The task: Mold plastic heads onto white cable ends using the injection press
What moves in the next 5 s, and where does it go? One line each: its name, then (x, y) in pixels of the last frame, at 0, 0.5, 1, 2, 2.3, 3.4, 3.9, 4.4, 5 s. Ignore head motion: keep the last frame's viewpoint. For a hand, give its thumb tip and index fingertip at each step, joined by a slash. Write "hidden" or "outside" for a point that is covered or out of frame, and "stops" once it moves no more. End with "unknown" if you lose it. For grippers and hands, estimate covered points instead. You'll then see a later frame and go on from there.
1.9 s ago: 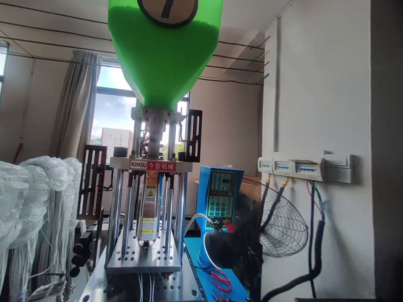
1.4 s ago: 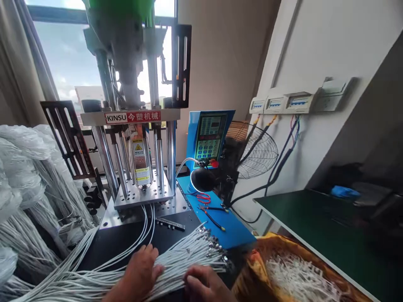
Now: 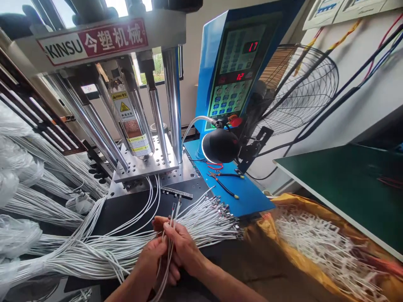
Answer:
metal connector jig bar: (176, 192) (176, 192) (168, 195) (161, 208) (161, 209) (157, 214) (160, 213) stops
small bunch of white cables: (170, 235) (164, 250) (151, 252) (159, 244) (159, 246) stops
left hand: (166, 236)/(171, 252) (166, 238)/(171, 254) (156, 234)/(161, 242) (168, 224)/(167, 237) (168, 224)/(166, 237) (167, 224)/(163, 240) (157, 219)/(159, 227) stops
right hand: (168, 220)/(159, 218) (163, 221)/(158, 220) (185, 200)/(175, 196) (169, 213)/(174, 225) (169, 214)/(174, 226) (168, 220)/(173, 230) (170, 219)/(176, 228) (170, 223)/(177, 233) (174, 222)/(182, 232)

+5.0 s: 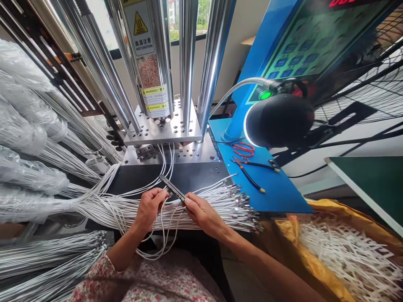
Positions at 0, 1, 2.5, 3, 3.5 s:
metal connector jig bar: (173, 188) (174, 189) (199, 199) (199, 199) hidden
metal connector jig bar: hidden (165, 138) hidden (182, 171) (182, 174)
small bunch of white cables: (167, 162) (167, 162) (176, 179) (161, 195) (171, 201)
small bunch of white cables: (164, 218) (165, 220) (186, 216) stops
left hand: (167, 190)/(168, 200) (166, 191)/(168, 200) (173, 185)/(173, 199) (164, 206)/(167, 217) (173, 211)/(177, 222)

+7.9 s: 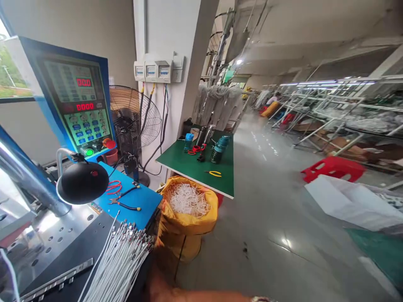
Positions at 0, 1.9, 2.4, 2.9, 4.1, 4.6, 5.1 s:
metal connector jig bar: (58, 281) (58, 281) (58, 281) (58, 281) (58, 281) (58, 281) outside

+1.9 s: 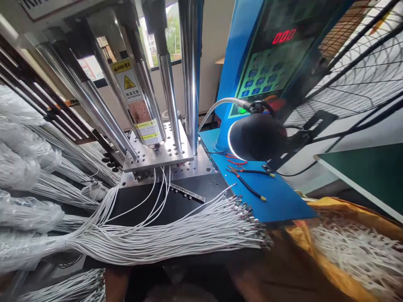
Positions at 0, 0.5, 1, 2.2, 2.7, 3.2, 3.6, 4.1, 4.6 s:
metal connector jig bar: (187, 193) (187, 193) (187, 193) (187, 193) (187, 193) (180, 200) (173, 207) stops
small bunch of white cables: hidden hidden (177, 226) (195, 241) (172, 249) (164, 249) (164, 244) (169, 245) (170, 248)
left hand: (129, 258)/(134, 255) (125, 286)/(123, 288) (175, 226)/(172, 230) (194, 266)/(195, 278) (187, 241)/(185, 262) (168, 237)/(175, 242) (172, 224)/(175, 233) (180, 224)/(179, 235) (177, 224)/(174, 237)

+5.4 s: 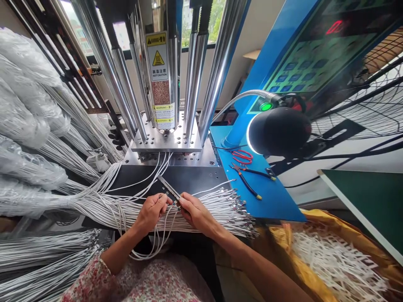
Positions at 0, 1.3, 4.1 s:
left hand: (167, 194)/(171, 204) (170, 191)/(170, 200) (162, 167)/(163, 174)
right hand: (179, 198)/(185, 207) (187, 201)/(191, 211) (169, 145)/(169, 150)

